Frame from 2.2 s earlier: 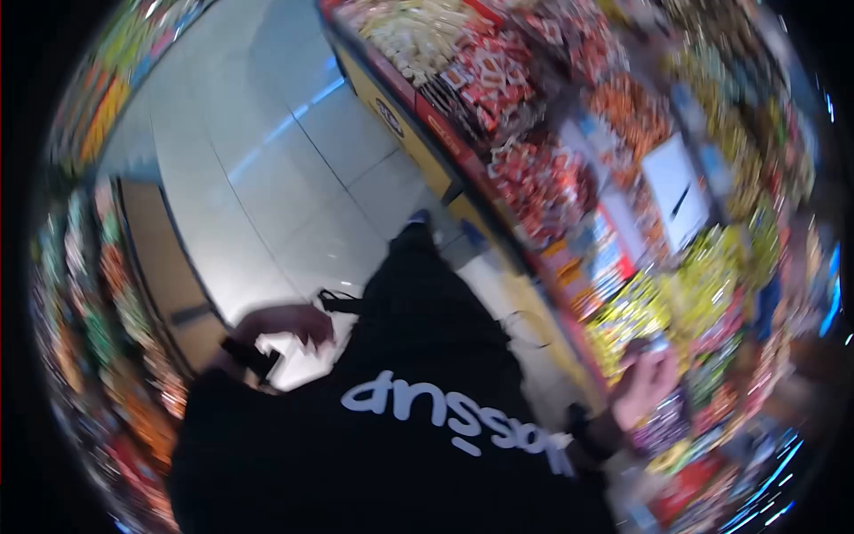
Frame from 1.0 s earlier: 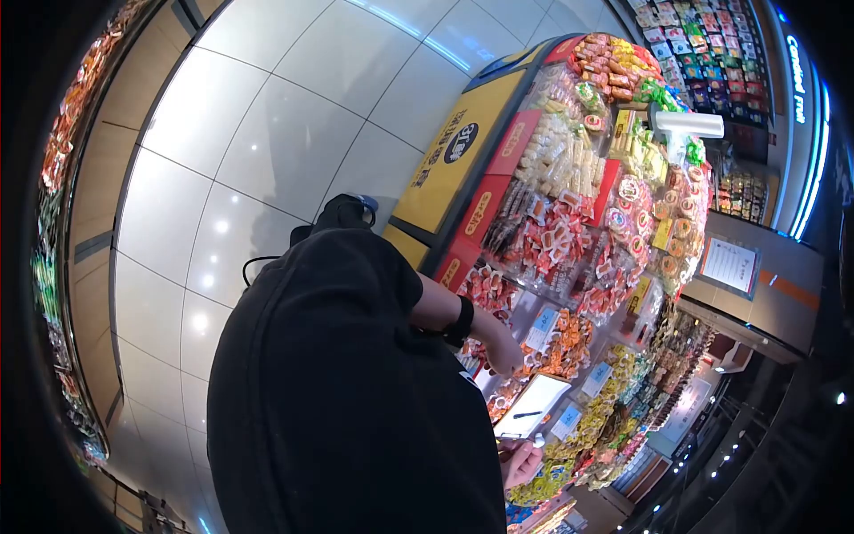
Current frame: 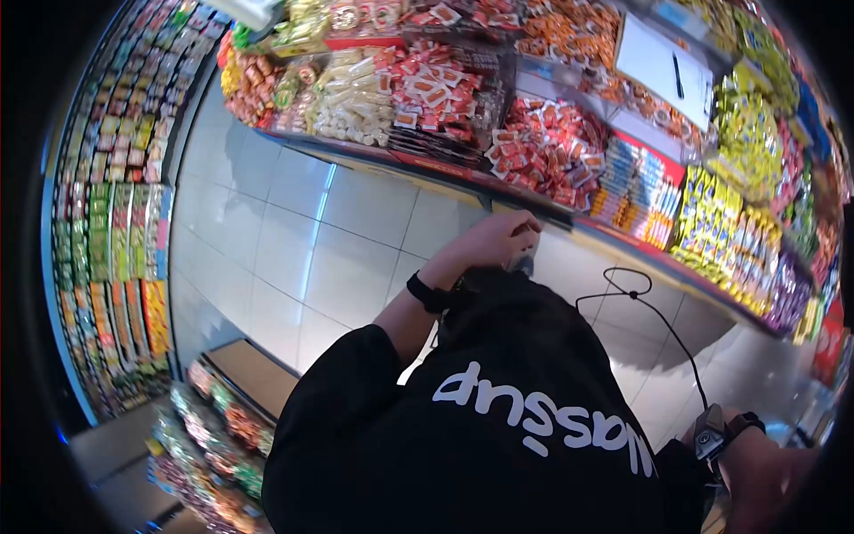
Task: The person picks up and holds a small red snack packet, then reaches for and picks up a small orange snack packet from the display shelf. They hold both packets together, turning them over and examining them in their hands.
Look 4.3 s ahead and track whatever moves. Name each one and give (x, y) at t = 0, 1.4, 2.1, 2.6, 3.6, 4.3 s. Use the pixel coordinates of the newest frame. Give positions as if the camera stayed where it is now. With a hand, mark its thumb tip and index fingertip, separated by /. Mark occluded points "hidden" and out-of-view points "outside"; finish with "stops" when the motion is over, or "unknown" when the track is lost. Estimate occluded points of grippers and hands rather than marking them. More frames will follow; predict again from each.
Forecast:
bunch of small red snack packets: hidden hidden hidden (576, 124) (528, 93) (638, 137)
left hand: (531, 237)/(536, 231) (436, 162)/(441, 164) (477, 152)/(480, 156) (444, 117)/(449, 120) (499, 75)/(508, 81) (599, 108)/(609, 109)
right hand: (764, 480)/(784, 445) (574, 149)/(585, 148) (557, 145)/(561, 123) (569, 125)/(573, 119) (538, 86)/(542, 74) (664, 155)/(674, 141)

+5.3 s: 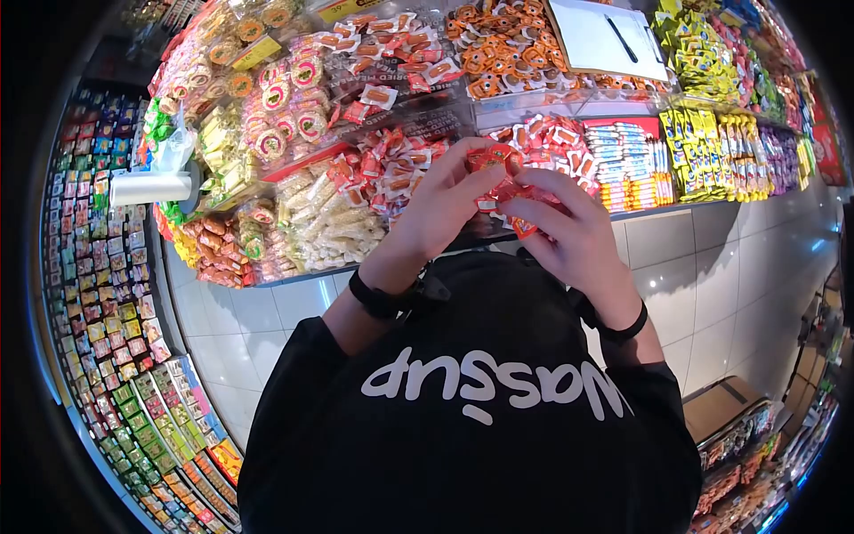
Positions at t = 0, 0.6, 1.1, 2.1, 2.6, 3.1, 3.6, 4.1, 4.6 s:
bunch of small red snack packets: (502, 180) (461, 212) (460, 224) (463, 227) (447, 219) (453, 202) (464, 184) (476, 187) (481, 210)
left hand: (489, 161)/(508, 148) (453, 187)/(487, 168) (469, 196)/(487, 187) (471, 192)/(486, 174) (455, 208)/(478, 178) (468, 190)/(483, 161) (477, 180)/(485, 146) (480, 185)/(486, 146) (484, 194)/(498, 166)
right hand: (530, 226)/(515, 210) (512, 253)/(495, 230) (514, 234)/(514, 201) (483, 253)/(472, 197) (530, 206)/(504, 196) (515, 176)/(511, 155) (478, 157)/(484, 133) (494, 146)/(499, 122) (494, 157)/(496, 134)

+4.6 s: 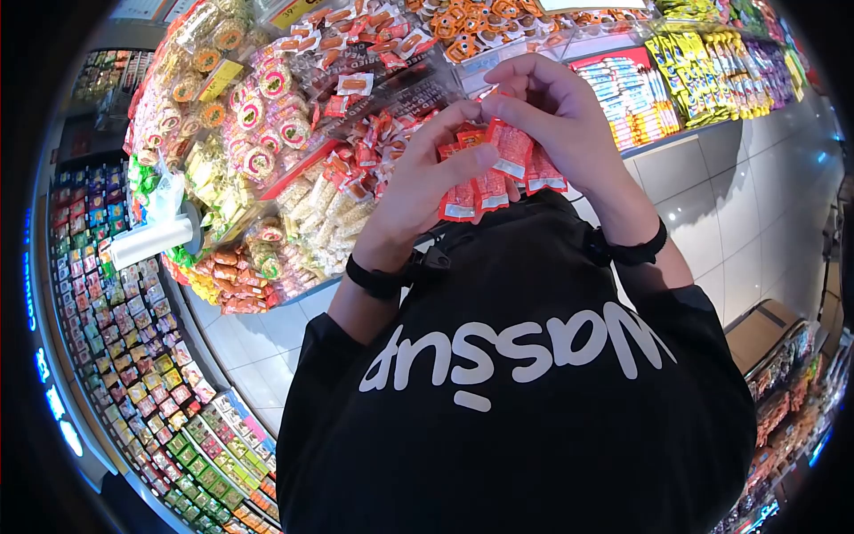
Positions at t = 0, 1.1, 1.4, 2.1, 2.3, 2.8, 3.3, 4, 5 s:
bunch of small red snack packets: (494, 168) (481, 195) (438, 173) (291, 43) (291, 48) (305, 44) stops
left hand: (492, 151)/(499, 117) (479, 185)/(477, 141) (417, 174)/(422, 143) (258, 36)/(279, 28) (254, 42)/(277, 31) (272, 62)/(292, 61) (228, 222)/(254, 185) (433, 261)/(434, 240) (411, 238)/(423, 222)
right hand: (492, 108)/(488, 84) (449, 132)/(433, 126) (465, 114)/(449, 100) (622, 125)/(617, 119) (627, 127)/(621, 121) (633, 147)/(627, 138) (558, 145)/(562, 125) (510, 145)/(488, 114) (527, 116)/(530, 105)

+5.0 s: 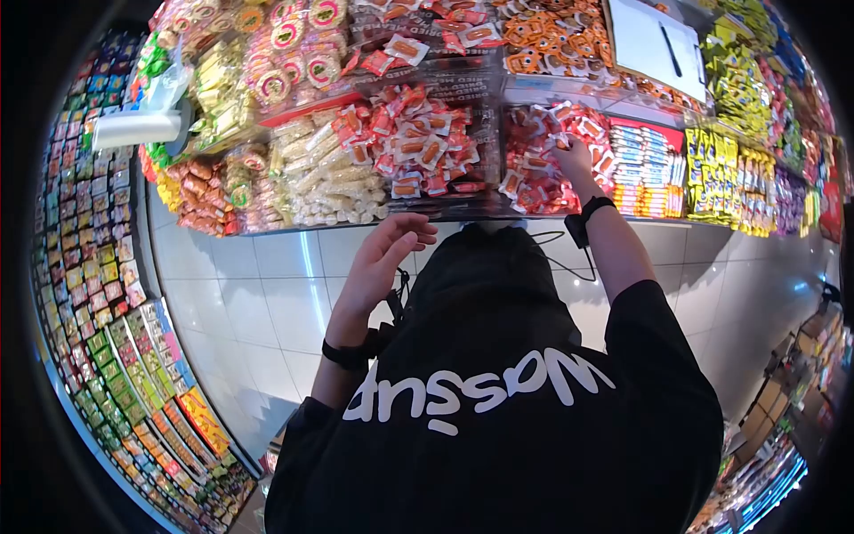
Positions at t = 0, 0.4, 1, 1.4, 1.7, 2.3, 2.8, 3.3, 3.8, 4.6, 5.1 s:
handful of small red snack packets: (563, 142) (587, 166) (660, 155) (680, 169) (686, 190) (706, 220) (696, 225) (656, 220) (466, 205) (351, 253) (306, 238)
small red snack packet: hidden hidden hidden hidden hidden hidden hidden (677, 210) (507, 176) (404, 197) (426, 121)
left hand: (411, 233)/(427, 220) (495, 189)/(500, 181) (665, 177)/(643, 144) (666, 161)/(678, 157) (678, 156)/(691, 157) (701, 188)/(703, 165) (698, 200)/(699, 186) (645, 196)/(644, 173) (475, 170)/(479, 147) (352, 231)/(376, 193) (282, 218)/(305, 188)
right hand: (552, 150)/(559, 140) (588, 145)/(588, 145) (655, 150)/(652, 138) (673, 177)/(684, 149) (679, 201)/(691, 163) (713, 228)/(729, 191) (711, 211)/(711, 187) (684, 206)/(690, 184) (535, 190)/(523, 152) (432, 205)/(430, 200) (448, 129)/(444, 126)

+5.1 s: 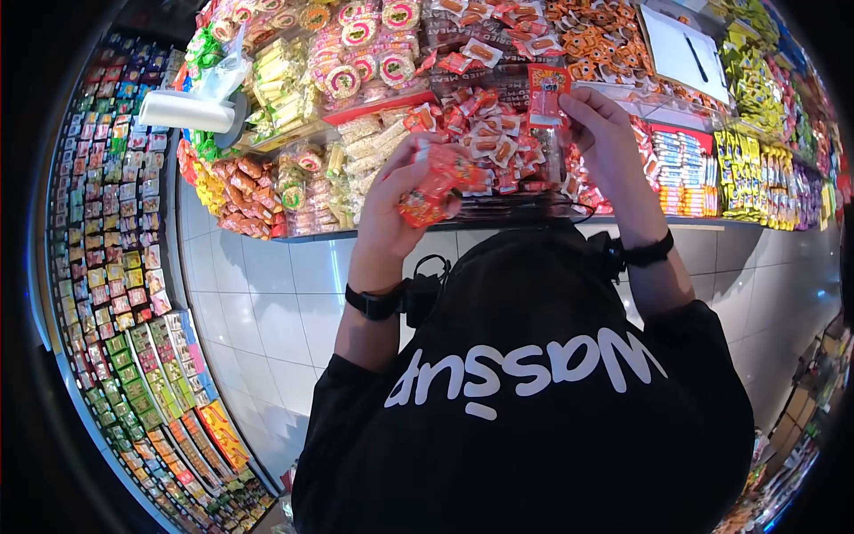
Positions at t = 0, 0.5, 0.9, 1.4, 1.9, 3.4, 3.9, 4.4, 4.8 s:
handful of small red snack packets: (438, 187) (400, 213) (406, 218) (452, 191) (538, 188) (751, 239) (706, 229) (562, 220) (430, 214)
small red snack packet: (547, 96) (485, 130) hidden hidden hidden hidden hidden hidden hidden
small red snack packet: hidden hidden hidden hidden hidden (763, 237) (720, 236) (622, 177) (540, 120)
left hand: (419, 161)/(438, 139) (380, 196)/(394, 182) (386, 202)/(397, 186) (442, 173)/(453, 141) (530, 168)/(536, 145) (763, 251)/(760, 197) (717, 252)/(712, 202) (581, 230)/(568, 192) (449, 223)/(442, 190)
right hand: (567, 103)/(561, 102) (491, 123)/(490, 126) (456, 109)/(451, 111) (477, 181)/(467, 150) (583, 165)/(564, 155) (766, 254)/(757, 204) (725, 237)/(711, 214) (619, 172)/(613, 175) (540, 108)/(537, 109)

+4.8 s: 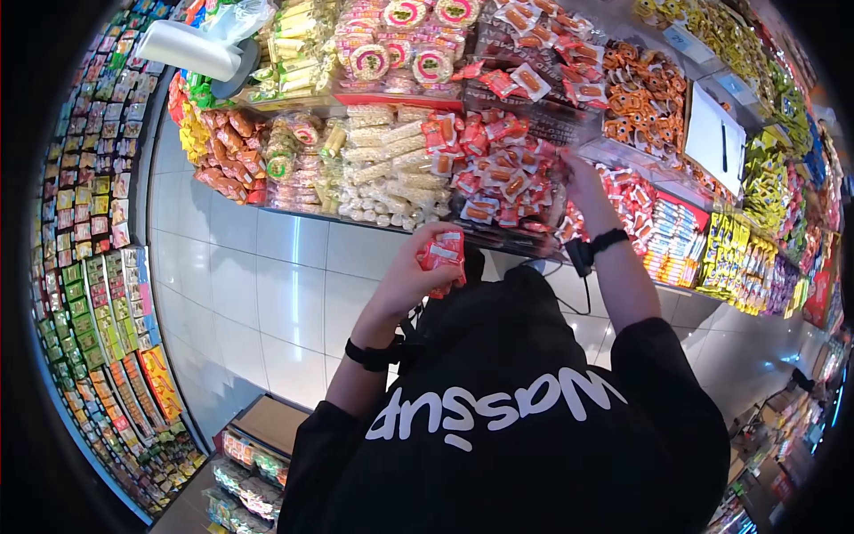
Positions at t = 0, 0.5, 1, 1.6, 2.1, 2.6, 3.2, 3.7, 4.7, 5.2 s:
handful of small red snack packets: (443, 256) (405, 226) (444, 192) (448, 178) (434, 171) (432, 185) (422, 187) (389, 193) (471, 159) (441, 160)
small red snack packet: (562, 166) (547, 155) (520, 175) (497, 200) (468, 226) (469, 234) (507, 213) (564, 93) (577, 87) (577, 87)
left hand: (461, 272)/(461, 233) (421, 241)/(423, 201) (455, 214)/(471, 159) (469, 196)/(472, 167) (460, 188)/(462, 154) (458, 198)/(458, 165) (444, 196)/(443, 166) (410, 190)/(405, 168) (489, 175)/(495, 142) (471, 149)/(475, 138)
right hand: (565, 154)/(562, 153) (556, 147)/(554, 150) (537, 166)/(528, 164) (513, 213)/(512, 209) (485, 247)/(477, 259) (495, 249)/(476, 258) (524, 213)/(514, 227) (562, 106)/(565, 114) (500, 155)/(499, 157) (497, 193)/(492, 195)

